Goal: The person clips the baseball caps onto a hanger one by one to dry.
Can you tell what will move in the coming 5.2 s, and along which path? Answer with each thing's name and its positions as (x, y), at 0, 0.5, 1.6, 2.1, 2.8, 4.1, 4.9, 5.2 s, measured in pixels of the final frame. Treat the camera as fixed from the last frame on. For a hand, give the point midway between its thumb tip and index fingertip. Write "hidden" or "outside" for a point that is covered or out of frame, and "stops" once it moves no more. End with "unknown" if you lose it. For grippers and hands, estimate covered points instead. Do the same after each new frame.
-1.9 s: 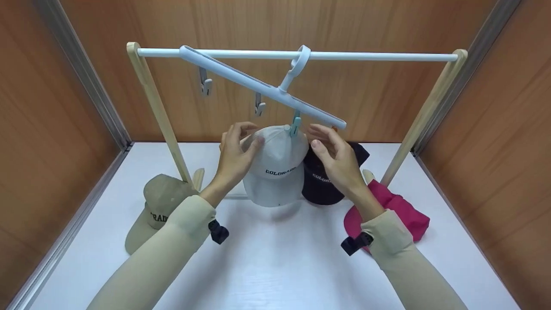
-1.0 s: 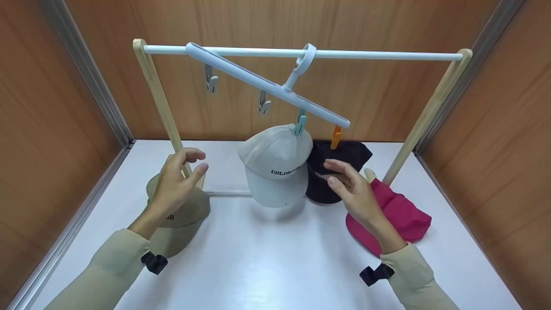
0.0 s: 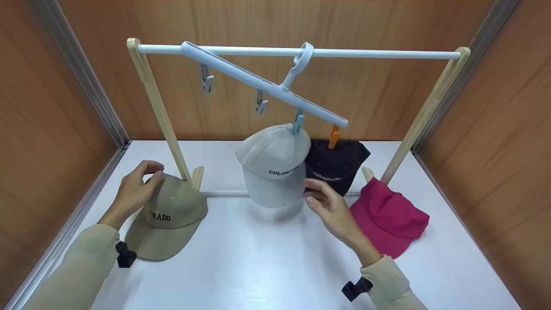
khaki baseball cap: (167, 217) (168, 216) (178, 220) (188, 223) (204, 221) (232, 218) (242, 215) (245, 213)
left hand: (159, 169) (162, 174) (165, 179) (173, 182) (183, 182) (210, 182) (231, 177) (231, 177)
right hand: (301, 191) (291, 197) (289, 198) (290, 198) (287, 195) (266, 188) (251, 182) (252, 182)

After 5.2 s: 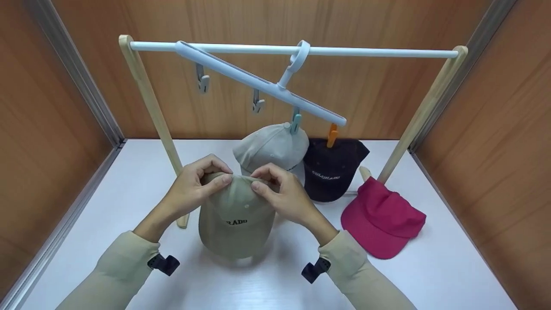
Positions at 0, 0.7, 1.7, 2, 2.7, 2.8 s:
khaki baseball cap: (236, 217) (247, 213) (246, 181) (244, 178) (243, 173) (243, 173)
left hand: (227, 177) (226, 171) (233, 129) (231, 123) (230, 118) (230, 118)
right hand: (248, 182) (252, 173) (258, 136) (257, 132) (257, 100) (256, 97)

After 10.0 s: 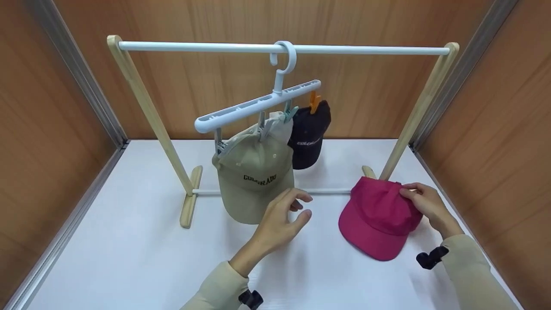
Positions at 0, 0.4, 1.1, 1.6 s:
red baseball cap: hidden (376, 207) (375, 203) (364, 202)

